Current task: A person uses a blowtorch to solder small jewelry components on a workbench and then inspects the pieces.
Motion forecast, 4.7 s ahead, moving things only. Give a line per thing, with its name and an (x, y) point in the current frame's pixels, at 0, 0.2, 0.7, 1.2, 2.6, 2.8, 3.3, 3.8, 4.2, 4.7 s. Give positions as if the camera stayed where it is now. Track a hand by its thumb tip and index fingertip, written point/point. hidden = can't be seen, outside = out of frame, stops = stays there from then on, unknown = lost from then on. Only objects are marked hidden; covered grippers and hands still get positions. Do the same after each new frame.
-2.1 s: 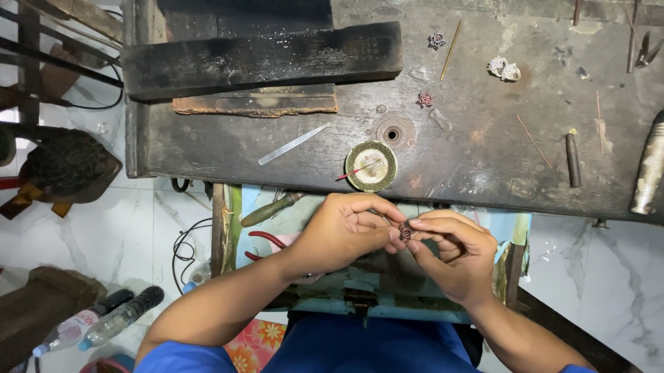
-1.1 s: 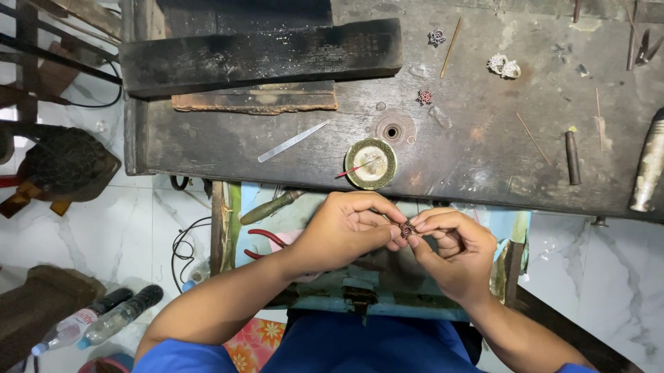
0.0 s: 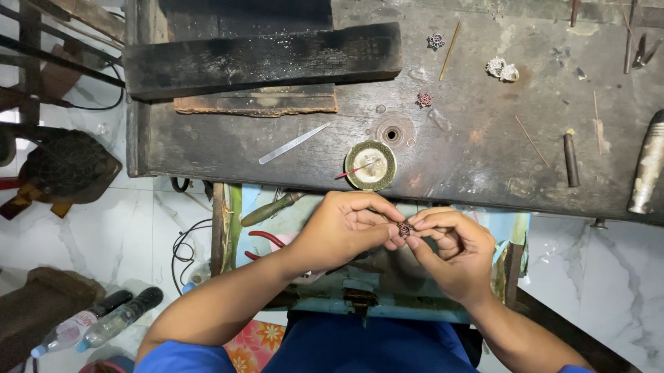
small copper filigree flower ornament: (405, 230) (405, 230) (408, 232) (404, 233) (402, 234) (402, 235) (401, 235) (401, 234) (408, 226) (416, 193)
left hand: (394, 233)/(402, 219) (395, 233)/(401, 220) (396, 238)/(403, 224) (394, 236)/(398, 225) (394, 238)/(396, 227) (394, 237)/(396, 226) (395, 238)/(397, 225) (392, 236)/(396, 225) (354, 197)/(361, 176) (342, 183)/(340, 175)
right hand: (410, 237)/(419, 227) (404, 241)/(415, 218) (402, 244)/(417, 225) (399, 240)/(411, 226) (397, 240)/(407, 229) (397, 240)/(408, 229) (397, 240)/(408, 229) (395, 241)/(407, 227) (407, 235)/(416, 221) (414, 204)/(426, 186)

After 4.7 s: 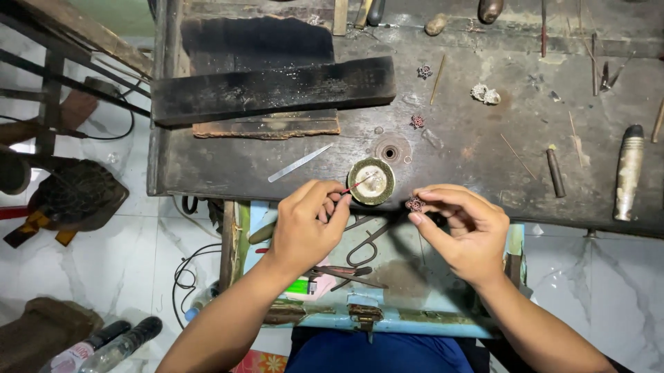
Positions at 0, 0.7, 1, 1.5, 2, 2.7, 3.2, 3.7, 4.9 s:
thin red-handled applicator stick: (356, 184) (357, 185) (354, 195) (357, 196) (357, 194) (358, 195) (373, 206) (379, 210) (380, 210)
left hand: (346, 198)/(344, 190) (337, 193)/(341, 195) (341, 201)/(341, 204) (343, 201)/(343, 204) (345, 200)/(345, 203) (347, 201)/(346, 204) (354, 207)/(352, 212) (359, 210)/(358, 215) (361, 211)/(359, 216)
right hand: (413, 215)/(423, 198) (413, 203)/(423, 187) (412, 204)/(422, 189) (410, 204)/(421, 188) (410, 203)/(420, 187) (409, 204)/(419, 188) (407, 207)/(416, 190) (402, 209)/(410, 192) (402, 211)/(411, 191)

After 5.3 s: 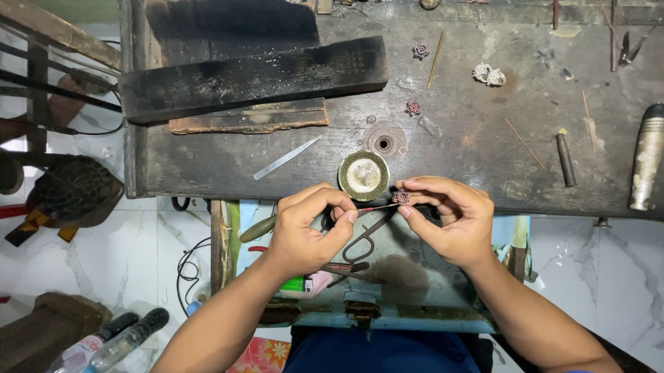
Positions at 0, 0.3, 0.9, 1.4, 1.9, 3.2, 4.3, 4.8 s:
thin red-handled applicator stick: (373, 208) (373, 208) (373, 208) (368, 205) (349, 184) (370, 205) stops
left hand: (353, 209)/(351, 215) (354, 208)/(351, 216) (354, 209)/(351, 217) (348, 206)/(346, 212) (334, 190)/(333, 196) (347, 206)/(345, 212) stops

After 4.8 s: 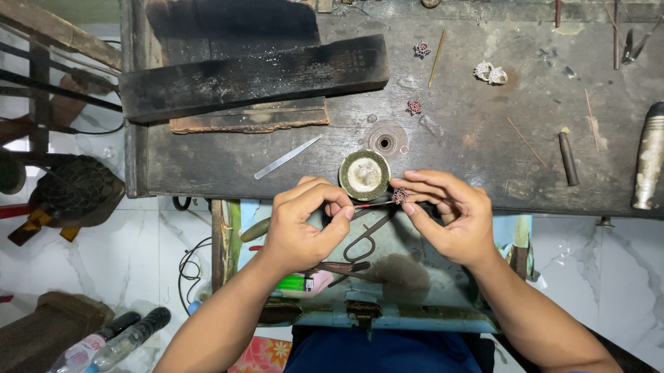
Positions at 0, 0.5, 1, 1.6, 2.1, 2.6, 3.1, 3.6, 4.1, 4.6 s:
thin red-handled applicator stick: (371, 205) (350, 187) (353, 189) (364, 201) (373, 203) (375, 204) (374, 204) (374, 203) stops
left hand: (350, 205)/(347, 213) (335, 192)/(335, 198) (338, 193)/(336, 198) (346, 202)/(344, 207) stops
right hand: (403, 204)/(407, 175) (412, 199)/(411, 177) (403, 205)/(413, 177) (403, 203)/(417, 170) (406, 203)/(422, 171) (406, 204)/(419, 174) stops

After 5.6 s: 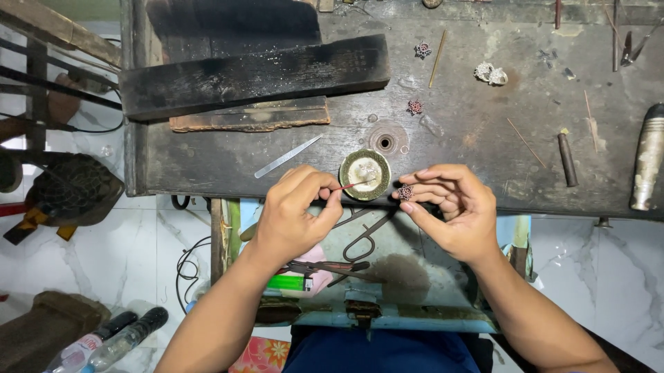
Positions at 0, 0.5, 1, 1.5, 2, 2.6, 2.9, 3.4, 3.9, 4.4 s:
thin red-handled applicator stick: (354, 184) (352, 182) (353, 186) (353, 188) (371, 204) (374, 205) (374, 205) (374, 205) (372, 205) (350, 184)
left hand: (338, 190)/(338, 193) (338, 189)/(338, 190) (337, 191)/(337, 196) (337, 192)/(337, 197) (348, 205)/(346, 211) (352, 206)/(350, 212) (352, 206)/(351, 212) (353, 206)/(351, 212) (351, 205)/(350, 211) (334, 189)/(336, 194)

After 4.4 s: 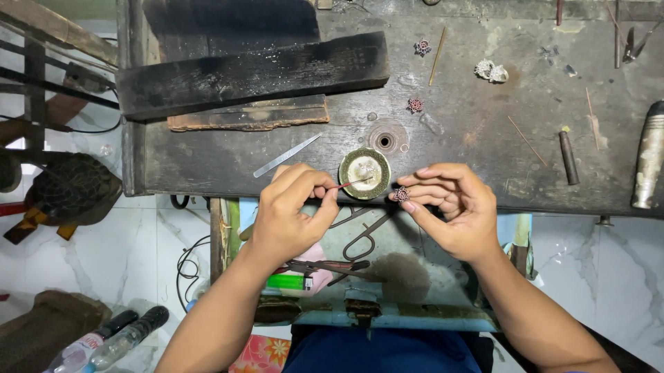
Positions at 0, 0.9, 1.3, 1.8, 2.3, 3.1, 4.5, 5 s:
thin red-handled applicator stick: (350, 183) (350, 188) (356, 186) (368, 201) (373, 204) (374, 205) (372, 205) (350, 188)
left hand: (333, 188)/(335, 194) (337, 192)/(335, 196) (341, 192)/(341, 197) (346, 202)/(344, 208) (350, 205)/(350, 209) (352, 206)/(352, 209) (350, 205)/(350, 208) (336, 193)/(336, 197)

